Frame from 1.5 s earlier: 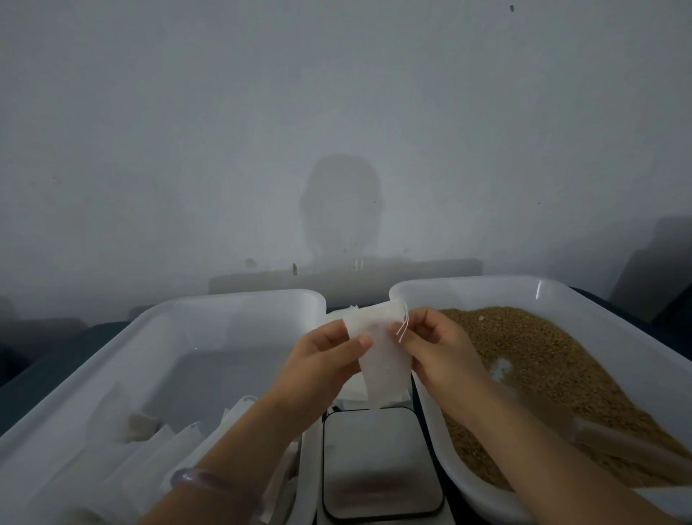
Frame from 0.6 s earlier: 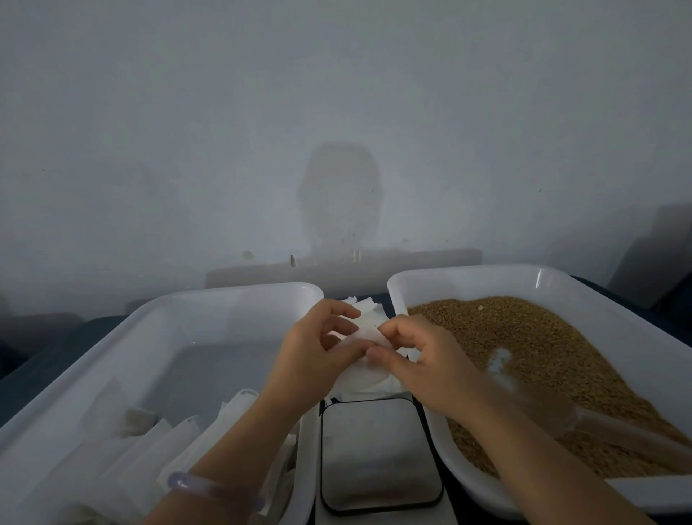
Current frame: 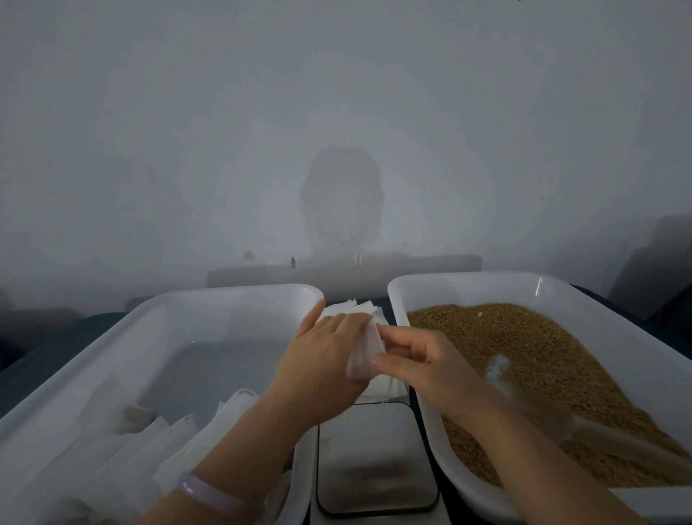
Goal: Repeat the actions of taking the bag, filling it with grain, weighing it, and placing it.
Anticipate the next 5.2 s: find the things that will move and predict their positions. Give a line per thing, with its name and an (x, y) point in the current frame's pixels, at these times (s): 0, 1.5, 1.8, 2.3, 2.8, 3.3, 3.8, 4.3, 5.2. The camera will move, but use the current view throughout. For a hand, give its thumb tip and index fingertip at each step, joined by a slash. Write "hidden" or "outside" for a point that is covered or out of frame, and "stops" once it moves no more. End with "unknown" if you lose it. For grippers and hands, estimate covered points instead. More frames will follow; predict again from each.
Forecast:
white drawstring filter bag: (365, 349) (375, 359) (375, 359) (380, 368) (382, 365) (481, 363) (490, 374) (491, 377) (468, 363)
clear plastic scoop: (560, 420) (551, 345) (514, 383) (510, 380) (559, 408) (602, 347) (586, 339) (578, 333) (564, 302)
left hand: (377, 364)/(371, 317) (399, 374)/(381, 345) (400, 373)/(384, 344) (414, 411)/(390, 350) (415, 402)/(390, 349) (543, 393)/(487, 342) (543, 407)/(489, 360) (538, 397)/(487, 358) (500, 371)/(475, 343)
right hand: (366, 351)/(349, 333) (566, 368)/(573, 353) (539, 410)/(542, 381) (549, 399)/(543, 381) (602, 405)/(576, 381) (663, 355)/(638, 322) (632, 323)/(595, 297) (619, 311)/(583, 283) (621, 313)/(598, 279)

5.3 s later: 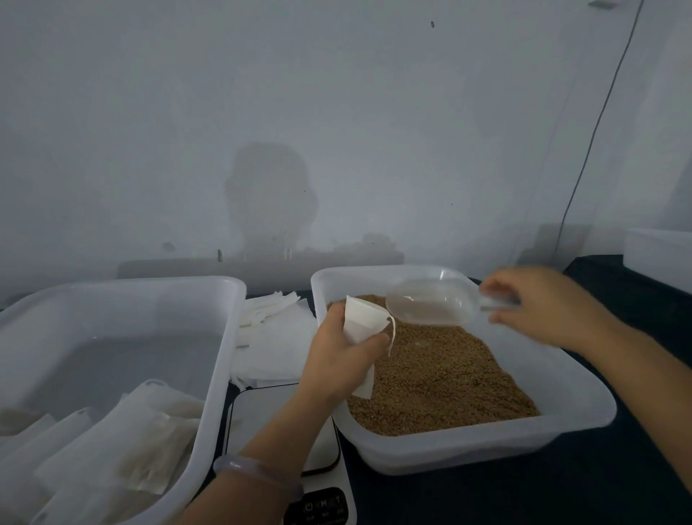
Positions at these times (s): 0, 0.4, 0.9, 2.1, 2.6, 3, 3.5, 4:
white drawstring filter bag: (363, 336) (366, 332) (372, 338) (381, 347) (366, 349) (293, 343) (262, 387) (283, 402)
clear plastic scoop: (446, 302) (420, 392) (464, 332) (444, 305) (432, 381) (452, 394) stops
left hand: (386, 335)/(373, 315) (383, 330)/(372, 317) (392, 334)/(374, 319) (402, 338)/(377, 322) (371, 314)/(373, 331) (302, 314)/(291, 336) (267, 348)/(251, 367) (296, 367)/(286, 364)
right hand: (481, 323)/(468, 299) (450, 387)/(425, 376) (504, 340)/(487, 317) (487, 300)/(467, 278) (433, 385)/(433, 366) (272, 365)/(289, 353) (269, 388)/(278, 384) (276, 409)/(297, 397)

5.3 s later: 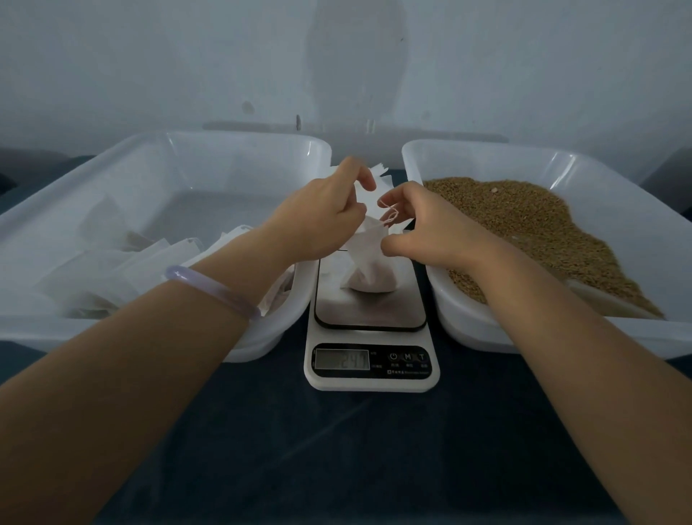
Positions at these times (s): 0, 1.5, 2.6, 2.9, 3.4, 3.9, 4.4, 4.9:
white drawstring filter bag: (370, 258) (370, 259) (251, 159) (264, 198) (283, 211) (263, 230) (245, 215) (245, 215)
left hand: (355, 201)/(367, 189) (372, 221)/(362, 210) (257, 132)/(253, 121) (273, 165)/(274, 158) (283, 197)/(272, 182) (241, 208)/(239, 196) (326, 199)/(335, 197) (326, 196)/(336, 197)
right hand: (375, 241)/(375, 200) (365, 241)/(369, 232) (268, 120)/(279, 131) (352, 154)/(351, 161) (399, 195)/(399, 199) (404, 197)/(403, 203) (355, 222)/(351, 213) (357, 237)/(362, 229)

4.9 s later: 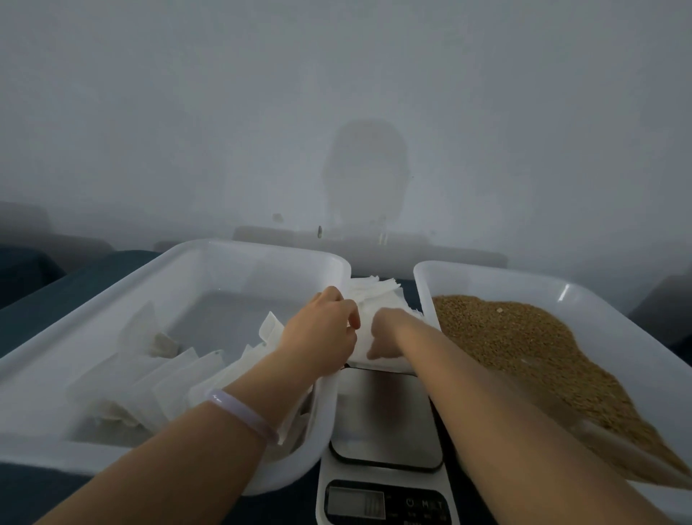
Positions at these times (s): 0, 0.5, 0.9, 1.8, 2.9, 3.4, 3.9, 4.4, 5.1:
clear plastic scoop: (568, 420) (568, 420) (568, 420) (568, 420) (568, 420) (568, 420) (568, 420) (568, 420) (546, 413)
white drawstring filter bag: hidden (361, 344) (365, 332) (398, 306) (386, 313) (388, 332) (384, 315) (403, 342) (401, 360)
left hand: (347, 317)/(356, 318) (349, 318)/(354, 320) (349, 318)/(353, 315) (395, 315)/(391, 319) (403, 361)/(389, 269) (409, 351)/(410, 319) (363, 342)/(362, 304) (416, 381)/(408, 315) (426, 393)/(409, 357)
right hand: (371, 352)/(376, 342) (363, 359)/(370, 347) (360, 321)/(367, 328) (435, 278)/(428, 267) (403, 309)/(400, 280) (388, 340)/(383, 348) (413, 315)/(399, 311) (408, 320)/(401, 278) (589, 436)/(592, 426)

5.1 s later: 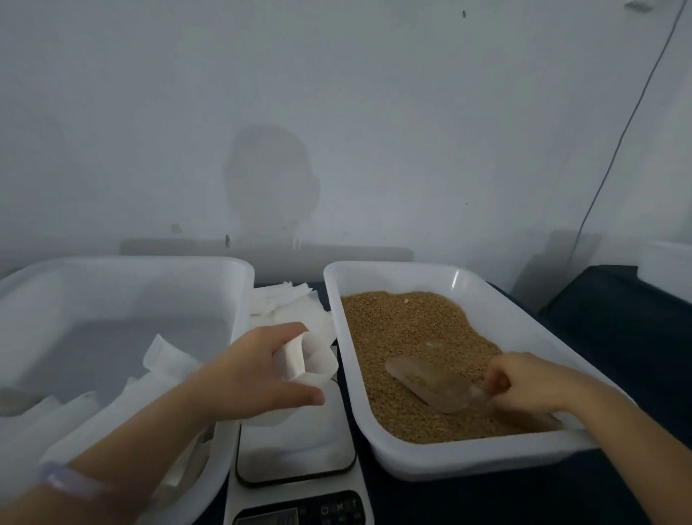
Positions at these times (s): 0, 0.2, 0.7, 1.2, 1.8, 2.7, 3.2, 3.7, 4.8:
clear plastic scoop: (446, 388) (428, 361) (420, 386) (463, 379) (504, 327) (494, 315) (486, 308) (481, 359) (453, 392)
white drawstring filter bag: (303, 366) (305, 366) (299, 357) (300, 345) (413, 339) (415, 365) (415, 369) (408, 372) (382, 343)
left hand: (330, 394)/(311, 361) (328, 395)/(317, 358) (324, 381)/(304, 340) (328, 374)/(314, 338) (451, 348)/(423, 320) (456, 378)/(419, 335) (445, 366)/(406, 344) (420, 337)/(406, 345) (399, 275)/(383, 285)
right hand: (478, 401)/(480, 392) (457, 367)/(463, 370) (460, 394)/(444, 382) (500, 371)/(480, 368) (552, 340)/(529, 318) (539, 278)/(502, 269) (538, 270)/(498, 253) (515, 354)/(497, 341) (400, 315)/(380, 290)

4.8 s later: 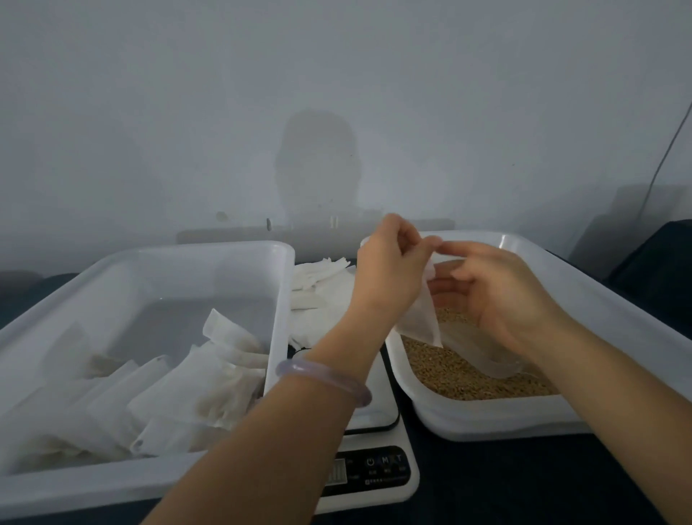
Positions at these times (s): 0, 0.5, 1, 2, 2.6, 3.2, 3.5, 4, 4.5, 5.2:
clear plastic scoop: (489, 352) (489, 352) (489, 352) (486, 367) (523, 305) (516, 248) (524, 241) (528, 247) (511, 284) (446, 358)
white drawstring filter bag: (422, 305) (464, 263) (456, 265) (405, 264) (403, 277) (418, 283) (426, 283) (426, 282) (400, 267) (345, 288)
left hand: (436, 237)/(419, 247) (497, 279)/(474, 243) (477, 323)/(492, 297) (427, 308)/(420, 283) (390, 304)/(390, 286) (418, 306)/(406, 285) (431, 307)/(416, 287) (434, 302)/(418, 285) (428, 278)/(422, 279) (348, 264)/(368, 293)
right hand: (440, 277)/(418, 254) (460, 273)/(454, 225) (475, 271)/(483, 206) (536, 370)/(531, 355) (588, 303)/(567, 292) (589, 218)/(565, 206) (594, 210)/(572, 197) (594, 224)/(574, 207) (561, 306)/(560, 296) (338, 293)/(333, 280)

